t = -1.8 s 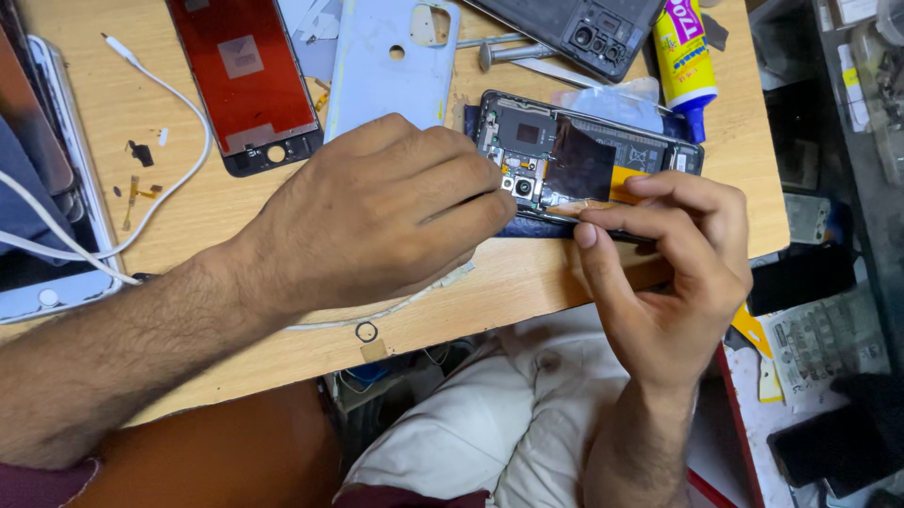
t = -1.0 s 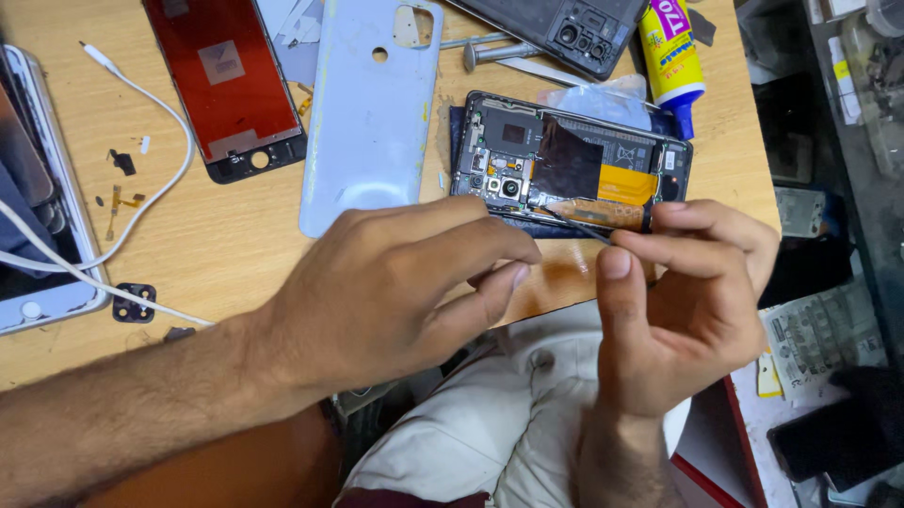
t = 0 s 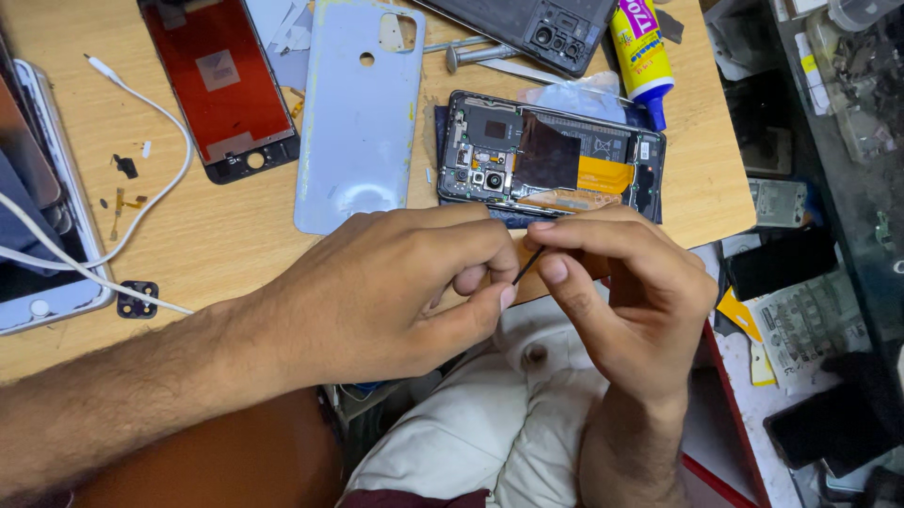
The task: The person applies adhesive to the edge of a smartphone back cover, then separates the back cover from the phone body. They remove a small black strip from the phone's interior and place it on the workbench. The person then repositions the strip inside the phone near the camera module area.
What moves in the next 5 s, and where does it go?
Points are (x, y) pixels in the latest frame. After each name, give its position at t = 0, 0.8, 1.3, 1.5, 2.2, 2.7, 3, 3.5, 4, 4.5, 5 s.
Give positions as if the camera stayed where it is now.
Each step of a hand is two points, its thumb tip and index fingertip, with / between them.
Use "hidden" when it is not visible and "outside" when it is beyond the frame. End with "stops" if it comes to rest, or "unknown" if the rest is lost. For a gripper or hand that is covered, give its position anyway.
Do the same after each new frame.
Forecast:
thin black strip: (528, 264) (522, 248) (524, 242) (529, 245) (530, 241) (512, 207) (579, 200) (724, 172) (744, 173) (729, 170) (634, 240)
left hand: (501, 300)/(489, 286) (485, 254)/(480, 236) (488, 239)/(486, 222) (501, 237)/(503, 215) (498, 244)/(494, 220) (474, 208)/(464, 190) (472, 216)/(465, 193) (469, 237)/(471, 214) (456, 259)/(473, 240) (452, 264)/(475, 244) (441, 269)/(473, 245)
right hand: (548, 257)/(553, 227) (550, 264)/(559, 241) (543, 267)/(564, 234) (534, 283)/(557, 232) (548, 262)/(568, 226) (550, 217)/(556, 203) (603, 205)/(617, 195) (729, 188)/(748, 185) (746, 195)/(758, 198) (737, 194)/(754, 184) (663, 253)/(666, 233)

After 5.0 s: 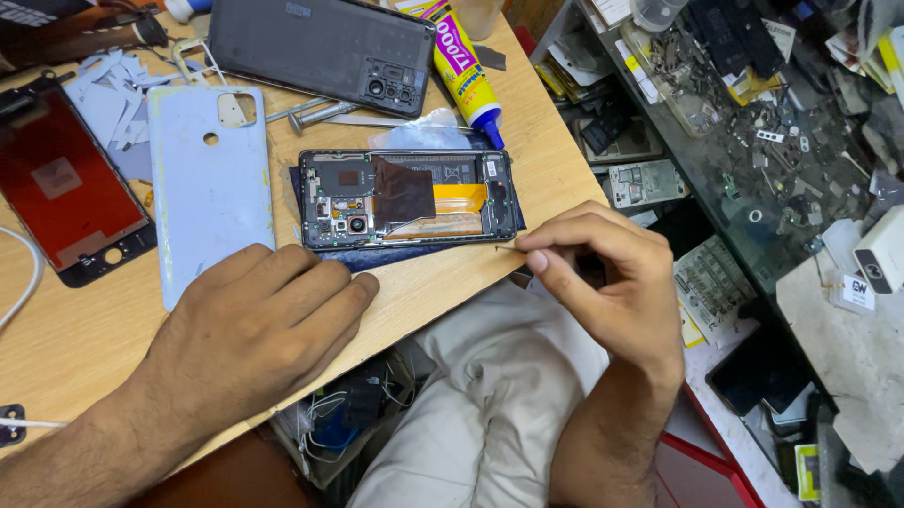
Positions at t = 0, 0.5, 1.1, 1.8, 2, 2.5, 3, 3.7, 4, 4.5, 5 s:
thin black strip: (508, 248) (371, 291) (346, 281) (334, 292) (338, 291) (351, 291) (381, 266) (417, 236) (389, 242) (393, 244) (397, 240)
left hand: (334, 317)/(360, 286) (378, 330)/(339, 296) (354, 303)/(327, 284) (327, 286)/(312, 280) (329, 288)/(314, 282) (344, 297)/(329, 281) (381, 324)/(369, 303) (345, 266)/(334, 253) (343, 265)/(331, 249) (347, 273)/(338, 247) (343, 270)/(339, 244)
right hand: (536, 253)/(532, 236) (398, 301)/(403, 282) (364, 292)/(395, 282) (489, 234)/(482, 220) (551, 213)/(533, 181) (544, 207)/(528, 183) (415, 305)/(405, 276) (451, 241)/(459, 228) (432, 244)/(441, 231) (435, 243)/(443, 233) (433, 230)/(441, 222)

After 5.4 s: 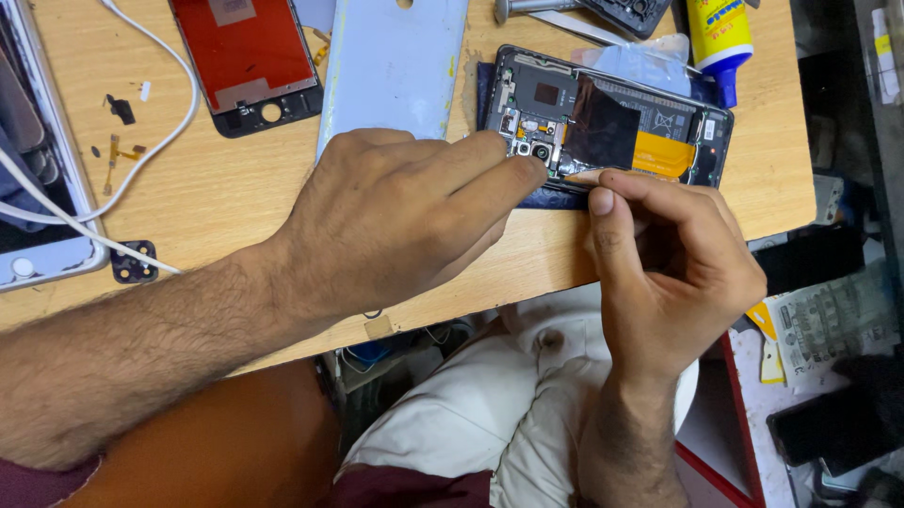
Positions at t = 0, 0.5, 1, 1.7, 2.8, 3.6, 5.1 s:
right hand: (605, 184)/(620, 173) (601, 188)/(615, 180) (574, 203)/(582, 183) (627, 189)/(631, 181) (611, 197)/(620, 187) (610, 210)/(614, 194) (610, 173)/(626, 146)

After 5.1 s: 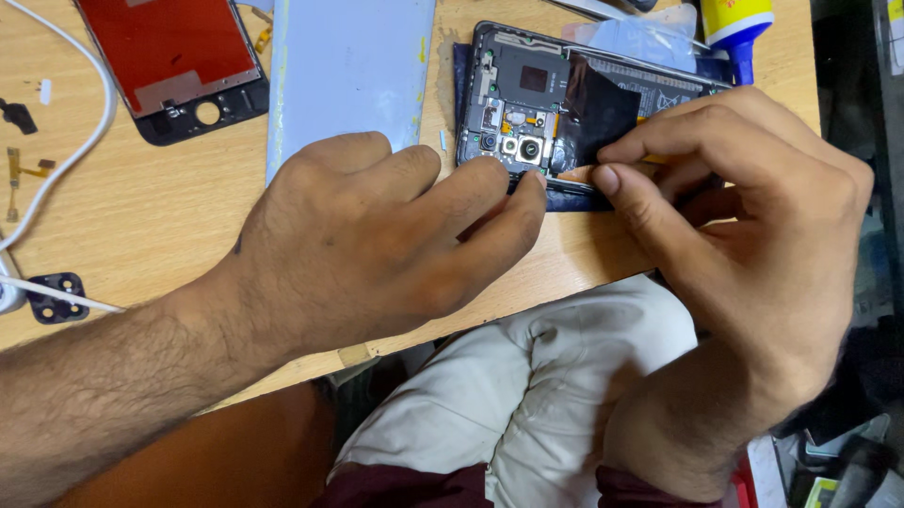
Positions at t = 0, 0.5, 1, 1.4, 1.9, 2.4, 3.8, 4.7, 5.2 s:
thin black strip: (568, 185) (569, 187) (569, 188) (558, 184) (543, 187) (546, 185) (545, 189) (543, 177) (530, 174)
left hand: (480, 216)/(512, 178) (481, 210)/(513, 172) (489, 206)/(512, 175) (486, 206)/(505, 173) (492, 193)/(496, 168) (492, 190)/(488, 178) (491, 210)/(507, 181) (498, 215)/(502, 185) (488, 202)/(467, 193)
right hand: (609, 172)/(628, 143) (603, 200)/(628, 181) (600, 194)/(634, 191) (588, 199)/(606, 177) (563, 191)/(587, 189) (570, 199)/(591, 189) (565, 208)/(568, 183) (552, 186)/(569, 165) (544, 182)/(570, 163)

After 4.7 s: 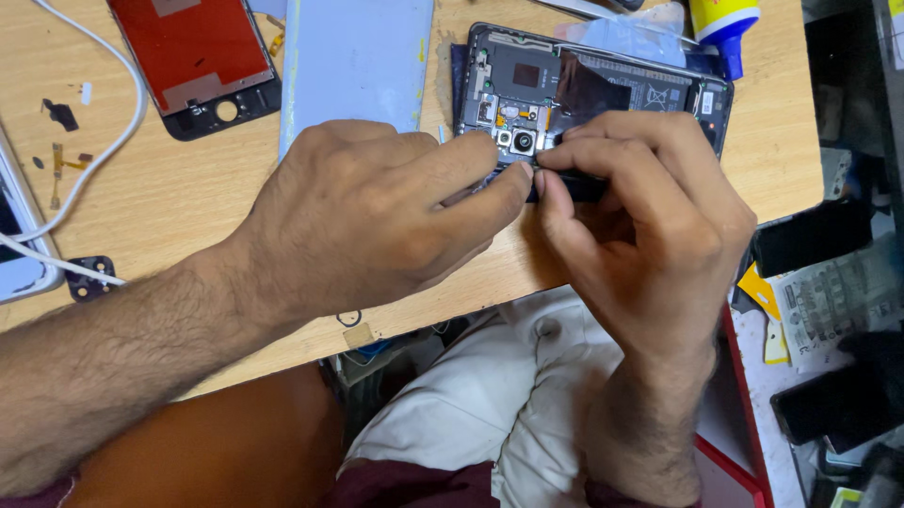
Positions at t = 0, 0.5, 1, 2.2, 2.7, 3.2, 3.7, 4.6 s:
thin black strip: (535, 165) (523, 162) (535, 164) (569, 173) stops
left hand: (493, 201)/(496, 173) (483, 190)/(462, 181) (482, 186)/(485, 167) (490, 199)/(520, 168) (491, 202)/(527, 171) (491, 200)/(525, 171) (493, 199)/(529, 166) (481, 206)/(528, 172)
right hand: (545, 174)/(559, 153) (538, 171)/(561, 152) (557, 178)/(562, 151) (592, 171)/(610, 168) (606, 168)/(618, 162) (606, 163)/(619, 152) stops

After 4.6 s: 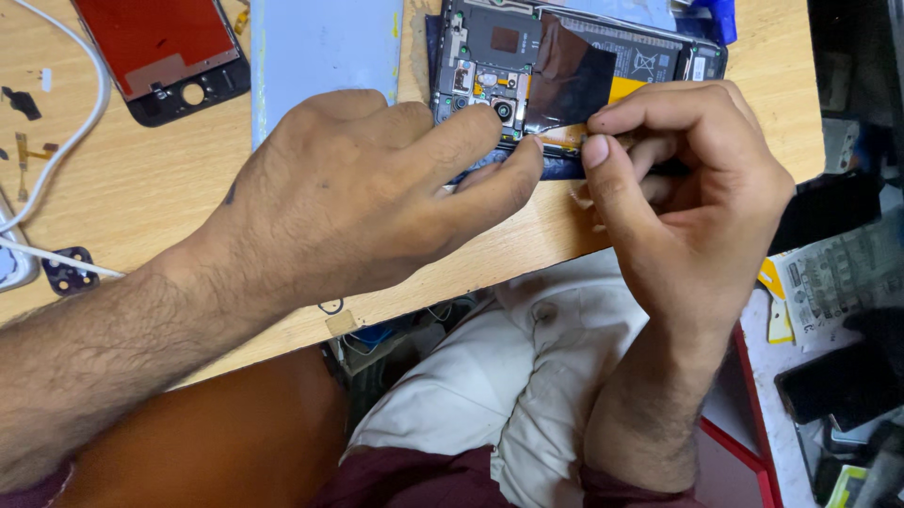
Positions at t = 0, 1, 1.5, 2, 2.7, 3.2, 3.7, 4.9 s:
thin black strip: (561, 148) (563, 149) (573, 152) (542, 146) (528, 143) (546, 155) (566, 144) (530, 127)
left hand: (466, 187)/(513, 149) (487, 181)/(536, 142) (488, 187)/(529, 141) (477, 164)/(487, 135) (467, 159)/(442, 163) (493, 179)/(497, 144) (500, 185)/(522, 138) (489, 148)/(467, 157)
right hand: (594, 132)/(613, 120) (574, 141)/(603, 123) (596, 132)/(608, 112) (583, 174)/(583, 163) (570, 174)/(568, 163) (581, 177)/(578, 162) (604, 158)/(604, 145) (565, 131)/(614, 137)

